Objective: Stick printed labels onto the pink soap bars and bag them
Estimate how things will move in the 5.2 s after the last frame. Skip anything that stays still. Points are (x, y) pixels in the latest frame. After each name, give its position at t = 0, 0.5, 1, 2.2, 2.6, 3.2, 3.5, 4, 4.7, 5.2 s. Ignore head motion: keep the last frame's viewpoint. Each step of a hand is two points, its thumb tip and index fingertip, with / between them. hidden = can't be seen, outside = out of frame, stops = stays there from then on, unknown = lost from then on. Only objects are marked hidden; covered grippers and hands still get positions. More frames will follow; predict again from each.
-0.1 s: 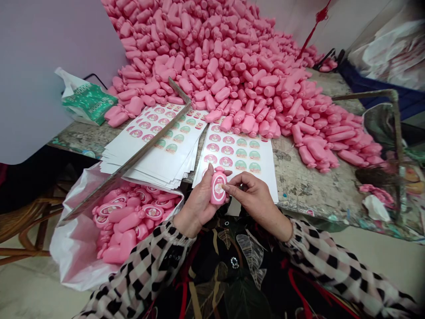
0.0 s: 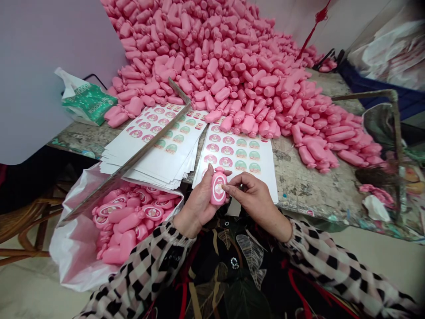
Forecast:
pink soap bar: (218, 188) (219, 191) (213, 190) (153, 198) hidden hidden hidden hidden hidden hidden
oval pink label: (218, 188) (221, 195) (213, 193) (155, 200) hidden hidden hidden hidden hidden hidden
pink soap bar: hidden hidden hidden (307, 154) (307, 154) (307, 154) (304, 150) (295, 158) (230, 196) (229, 203)
left hand: (212, 165)/(225, 173) (225, 177)/(227, 182) (219, 182)/(219, 180) (168, 199)/(163, 189) (156, 194)/(153, 185) (199, 199)/(202, 191) (202, 201)/(205, 192) (205, 200)/(209, 191) (229, 198)/(228, 188) (235, 203)/(232, 200)
right hand: (226, 186)/(228, 189) (227, 191)/(230, 193) (250, 180)/(252, 177) (245, 174)/(246, 168) (244, 176)/(243, 170) (301, 168)/(298, 167) (306, 157)/(309, 153) (291, 165)/(296, 156) (238, 196)/(234, 181) (237, 191)/(231, 185)

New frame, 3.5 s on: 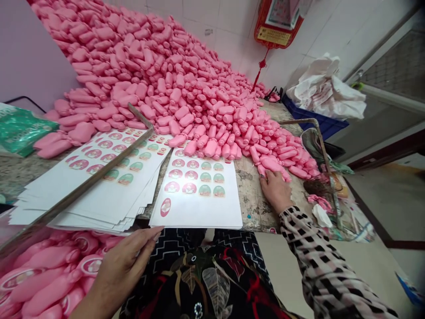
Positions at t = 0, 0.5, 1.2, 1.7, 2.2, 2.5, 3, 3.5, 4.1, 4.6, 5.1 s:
pink soap bar: (262, 170) (253, 180) (186, 234) (186, 242) (182, 247) (183, 253) (185, 271) (181, 280) (166, 244) (146, 237) (165, 235)
left hand: (157, 244)/(163, 231) (159, 243)/(166, 230) (186, 237)/(188, 223) (192, 242)/(193, 236) (191, 240)/(193, 238) (193, 244)/(196, 239) (195, 260)/(197, 252) (191, 269)/(189, 256) (152, 226)/(177, 224) (159, 242)/(159, 226) (165, 243)/(173, 218)
right hand: (264, 176)/(267, 172) (251, 187)/(254, 177) (195, 233)/(193, 214) (195, 227)/(191, 219) (192, 231)/(188, 223) (193, 235)/(188, 226) (197, 251)/(194, 233) (221, 261)/(210, 248) (221, 234)/(219, 234) (185, 206)/(185, 206) (175, 203)/(179, 203)

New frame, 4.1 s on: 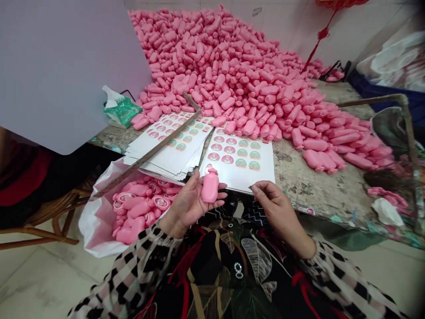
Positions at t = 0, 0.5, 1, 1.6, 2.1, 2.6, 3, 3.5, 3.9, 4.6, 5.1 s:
pink soap bar: (210, 187) (196, 180) (208, 187) (210, 191) (212, 190) (212, 191) (189, 179) (209, 172) (208, 173) (205, 171) (186, 175)
oval pink label: (208, 168) (208, 168) (208, 168) (208, 168) (207, 169) (205, 163) (211, 156) (208, 169) (208, 173) (207, 174) (186, 180)
left hand: (202, 171)/(218, 176) (205, 185)/(205, 176) (207, 192)/(214, 176) (206, 194)/(214, 175) (205, 194)/(214, 172) (206, 195)/(215, 176) (196, 175)/(201, 172) (200, 153)/(218, 160) (201, 153)/(218, 161) (214, 163)/(215, 165) (193, 163)/(196, 170)
right hand: (255, 187)/(252, 191) (224, 168)/(223, 170) (215, 165)/(218, 167) (215, 169)/(216, 172) (211, 168)/(215, 172) (208, 160)/(214, 163) (215, 154)/(222, 158) (214, 166)/(220, 169) (212, 169)/(218, 173) (226, 172)/(231, 172) (230, 169)/(231, 167)

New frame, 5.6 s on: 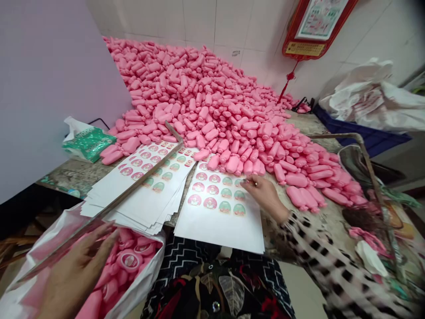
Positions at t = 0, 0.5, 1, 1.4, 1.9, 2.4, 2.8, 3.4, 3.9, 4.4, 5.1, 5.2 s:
pink soap bar: (232, 165) (231, 161) (216, 209) (271, 209) (278, 215) stops
partly used sticker sheet: (219, 203) (219, 203) (219, 203) (219, 203) (219, 203) (217, 196) (215, 203) (177, 215) (169, 215) (161, 202) (163, 194) (161, 195)
pink soap bar: (201, 154) (201, 154) (201, 154) (201, 154) (201, 154) (201, 154) (201, 154) (201, 154) (184, 160) hidden hidden hidden
right hand: (243, 183)/(244, 184) (227, 164)/(233, 154) (218, 213)/(220, 194) (268, 213)/(272, 201) (227, 251)/(222, 226) (227, 232)/(218, 232) (213, 179)/(206, 168) (211, 170)/(207, 161) (193, 164)/(186, 158) (189, 161)/(188, 154) (198, 171)/(192, 163) (198, 196)/(190, 189)

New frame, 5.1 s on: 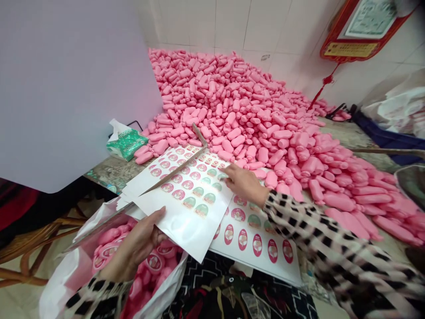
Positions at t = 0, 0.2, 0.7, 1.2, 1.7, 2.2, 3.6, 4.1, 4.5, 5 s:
partly used sticker sheet: (189, 198) (187, 200) (186, 200) (183, 193) (175, 182) (174, 182) (176, 181) (178, 182) (177, 183) (174, 187)
bent metal bar: (147, 191) (147, 191) (147, 191) (146, 190) (149, 193) (156, 205) (157, 208) stops
stack of sticker sheets: (141, 186) (141, 186) (141, 186) (141, 186) (141, 186) (141, 186) (174, 191) (176, 191) (175, 190) (171, 194)
left hand: (168, 212)/(172, 212) (152, 219)/(145, 232) (125, 209)/(124, 203) (124, 209)/(121, 203) (126, 216)/(125, 207) (140, 225)/(140, 216) (147, 175)/(142, 178) (149, 177)/(141, 180) (150, 179)/(141, 182) (189, 205)/(192, 198)
right hand: (226, 178)/(220, 170) (226, 206)/(217, 197) (230, 212)/(217, 210) (226, 197)/(222, 199) (209, 184)/(207, 185) (219, 182)/(214, 180) unknown

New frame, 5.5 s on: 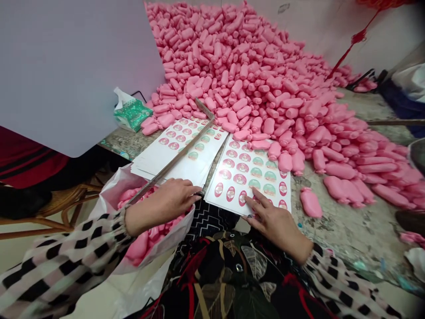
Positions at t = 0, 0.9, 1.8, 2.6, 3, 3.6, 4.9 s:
pink soap bar: (310, 202) (310, 202) (310, 202) (310, 202) (307, 200) (306, 200) (271, 176)
left hand: (199, 197)/(203, 191) (212, 214)/(209, 199) (209, 196)/(220, 183) (201, 195)/(199, 184) (219, 213)/(224, 201) (259, 215)/(266, 204) (288, 182)/(283, 180)
right hand: (250, 216)/(245, 197) (248, 216)/(246, 197) (251, 214)/(250, 194) (251, 218)/(249, 199) (317, 203)/(314, 196) (311, 198)/(310, 193) (299, 168)/(292, 167)

